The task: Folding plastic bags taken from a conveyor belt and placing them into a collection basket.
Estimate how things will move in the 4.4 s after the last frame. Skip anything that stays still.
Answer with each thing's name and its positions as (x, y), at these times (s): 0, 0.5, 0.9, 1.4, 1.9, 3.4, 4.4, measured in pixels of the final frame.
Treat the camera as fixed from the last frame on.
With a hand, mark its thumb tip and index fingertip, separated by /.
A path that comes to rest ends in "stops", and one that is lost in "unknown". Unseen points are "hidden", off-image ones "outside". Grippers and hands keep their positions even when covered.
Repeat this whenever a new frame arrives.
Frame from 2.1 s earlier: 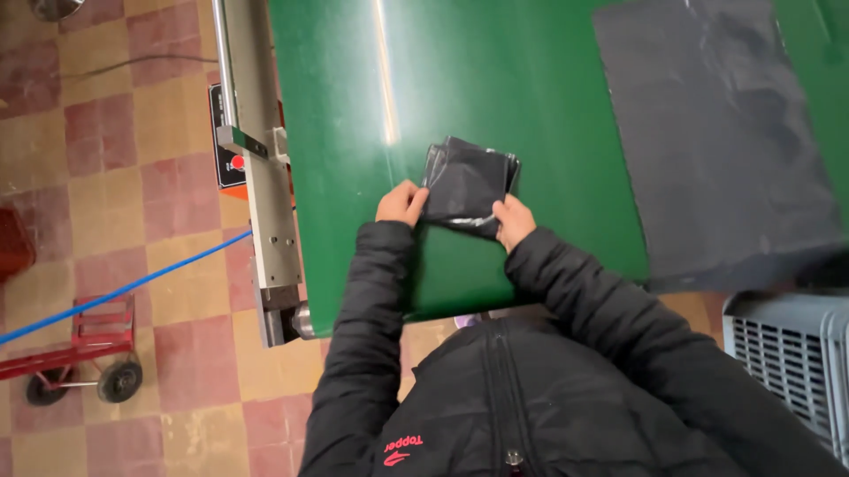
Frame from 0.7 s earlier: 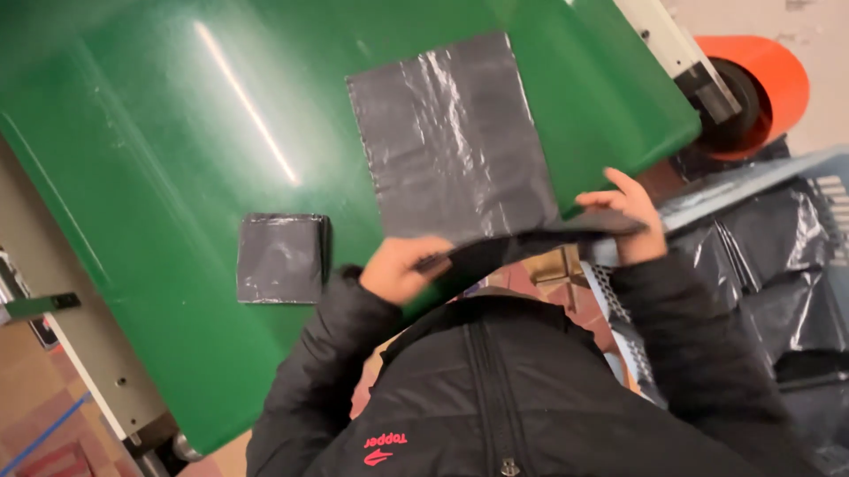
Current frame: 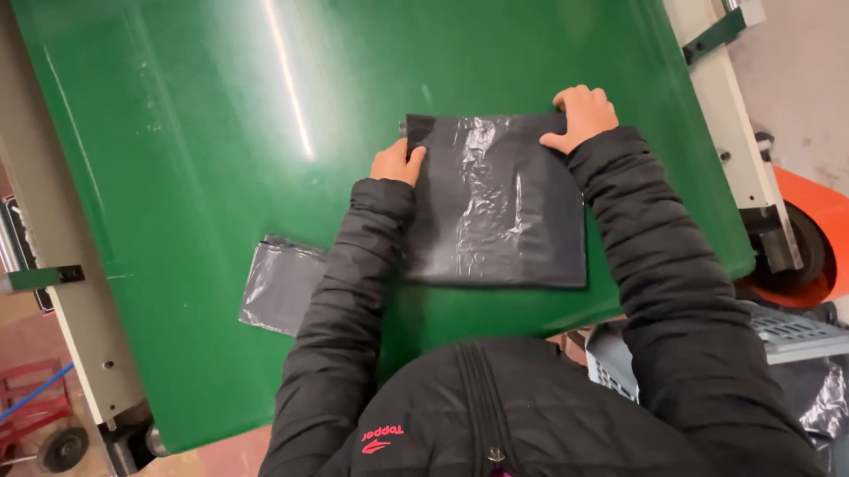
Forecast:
black plastic bag: (283, 286) (283, 286) (283, 286) (283, 286) (283, 286) (401, 346) hidden
black plastic bag: (494, 201) (494, 198) (510, 192) (532, 203) (544, 214) (397, 351) hidden
left hand: (422, 148)/(410, 150) (416, 153)/(457, 158) (429, 177)/(417, 159) (491, 255)/(490, 244) (514, 208)/(497, 208) (397, 363)/(402, 353) (360, 370)/(337, 348)
right hand: (545, 139)/(559, 105) (544, 159)/(547, 154) (573, 235)/(570, 228) (509, 262)/(502, 239) (565, 244)/(557, 231) (417, 383)/(431, 336) (732, 366)/(805, 395)

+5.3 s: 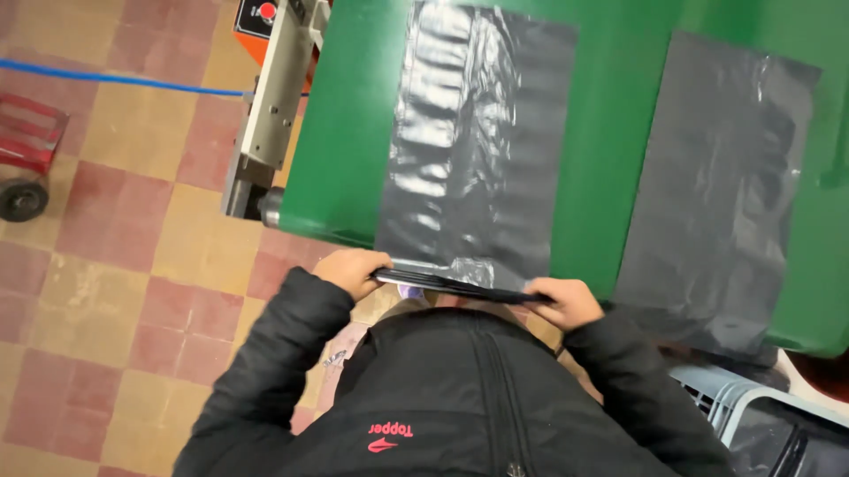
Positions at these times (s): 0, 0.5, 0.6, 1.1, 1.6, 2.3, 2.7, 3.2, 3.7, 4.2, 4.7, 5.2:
black plastic bag: (475, 159) (481, 93) (475, 106) (476, 96) (470, 112) (475, 115) (473, 104) (489, 126) (469, 125) (486, 112) (516, 134) (516, 134)
black plastic bag: (716, 199) (716, 199) (716, 199) (716, 199) (716, 199) (716, 199) (716, 199) (716, 199) (716, 199) (716, 199) (716, 199) outside
left hand: (381, 274)/(384, 263) (425, 27)/(424, 28) (418, 49)/(404, 53) (486, 89)/(482, 60) (363, 63)/(395, 74) (442, 146)/(428, 82) (432, 152)/(426, 149) (452, 95)/(454, 118) (448, 55)/(456, 102) (471, 77)/(452, 76) (689, 249)/(731, 238) outside
right hand: (528, 303)/(527, 292) (566, 36)/(572, 29) (549, 48)/(556, 40) (531, 61)/(542, 42) (522, 132)/(515, 123) (512, 118)/(546, 76) (447, 164)/(435, 137) (455, 190)/(453, 136) (455, 175)/(444, 153) (531, 130)/(512, 130) (716, 283)/(709, 282) outside

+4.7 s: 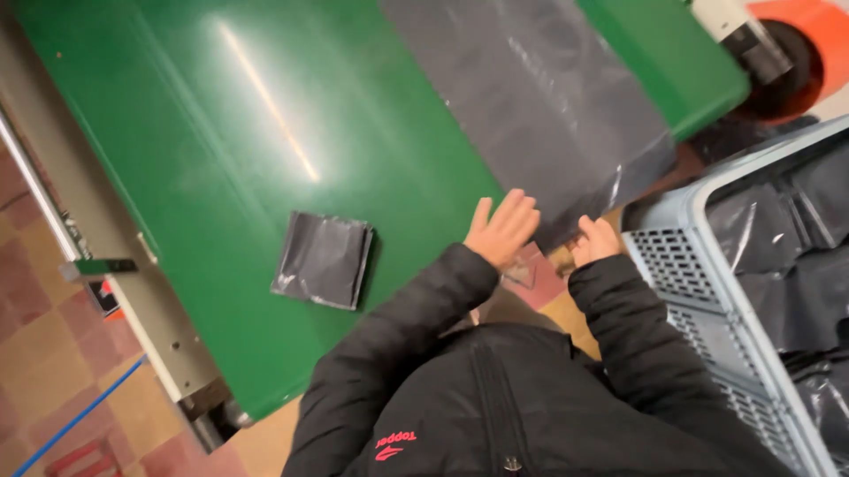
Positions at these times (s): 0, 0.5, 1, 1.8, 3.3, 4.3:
black plastic bag: (322, 260) (322, 260) (322, 260) (322, 260) (322, 260) (385, 183)
black plastic bag: (537, 93) (549, 47) (521, 76) (543, 59) (599, 78) (405, 196)
left hand: (519, 239)/(533, 212) (557, 116)/(564, 100) (443, 47)/(431, 55) (421, 68)/(458, 60) (565, 70)/(555, 65) (362, 186)/(336, 188)
right hand: (585, 214)/(583, 215) (699, 94)/(711, 68) (568, 4)/outside (615, 30)/(608, 17) (616, 106)/(617, 102) (411, 205)/(411, 182)

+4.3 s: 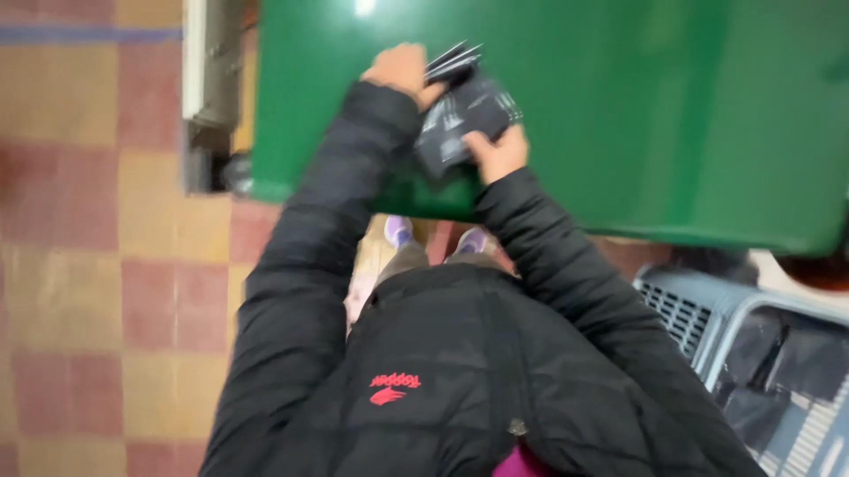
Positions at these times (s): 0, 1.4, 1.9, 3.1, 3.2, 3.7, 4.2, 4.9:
black plastic bag: hidden (447, 43) (380, 52) (360, 8) (360, 17) (361, 6) (372, 37) (343, 54)
left hand: (445, 84)/(418, 64) (543, 192)/(555, 164) (374, 176)/(359, 139) outside outside outside outside (324, 91)/(290, 23)
right hand: (470, 138)/(486, 117) (784, 415)/(821, 457) (445, 237)/(444, 182) outside outside outside (422, 55)/(417, 47) (351, 48)/outside

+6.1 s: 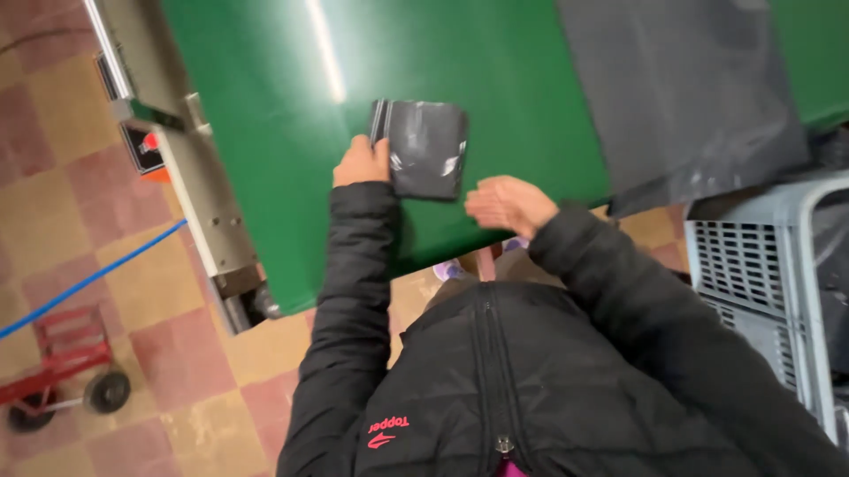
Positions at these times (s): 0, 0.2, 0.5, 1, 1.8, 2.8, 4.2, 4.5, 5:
black plastic bag: (419, 150) (438, 136) (422, 134) stops
black plastic bag: (683, 93) (683, 93) (683, 93) (715, 32) (574, 62) (582, 113) (604, 139) (614, 140) (646, 129)
left hand: (384, 140)/(368, 153) (468, 153)/(440, 127) (646, 176)/(669, 156) (659, 180)/(686, 164) (494, 4)/(476, 18) (337, 112)/(331, 109) (515, 189)/(513, 176) (594, 142)/(601, 141) (536, 147)/(513, 122)
right hand: (500, 188)/(481, 187) (606, 219)/(593, 218) (663, 198)/(670, 178) (719, 208)/(724, 179) outside (655, 84)/(661, 76) (666, 121)/(669, 109) (688, 102)/(689, 96) (690, 168)/(687, 149)

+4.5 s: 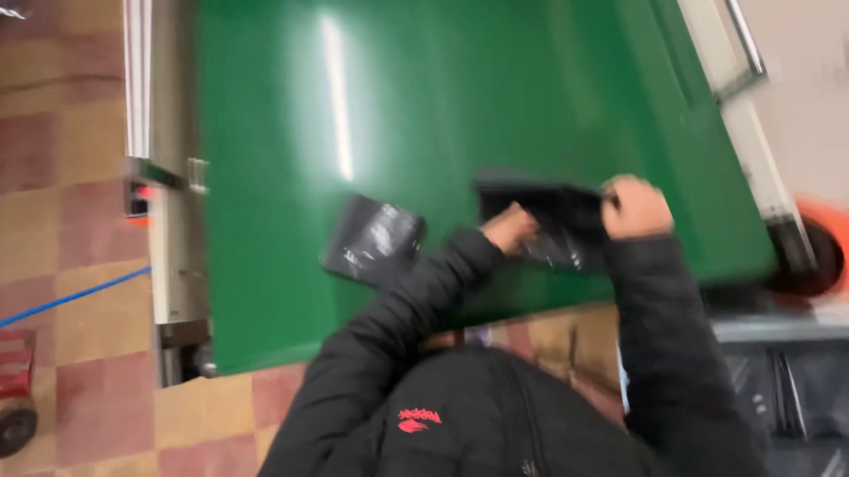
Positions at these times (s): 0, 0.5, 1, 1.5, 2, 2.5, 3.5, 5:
black plastic bag: (374, 242) (374, 242) (406, 261) (445, 311) (463, 332) (428, 297) (352, 263) (352, 263)
black plastic bag: (547, 223) (565, 217) (583, 250) (692, 242) (693, 240) (523, 193) (516, 239) (469, 279)
left hand: (532, 221)/(542, 220) (471, 222)/(454, 196) (382, 248)/(368, 238) (410, 312)/(407, 286) (424, 336)/(430, 315) (398, 292)/(396, 277) (503, 339)/(493, 313) (438, 281)/(425, 266)
right hand: (609, 196)/(610, 191) (611, 256)/(606, 239) (538, 261)/(532, 248) (731, 259)/(735, 238) (732, 248)/(731, 243) (583, 221)/(566, 208) (527, 299)/(510, 274) (489, 284)/(495, 258)

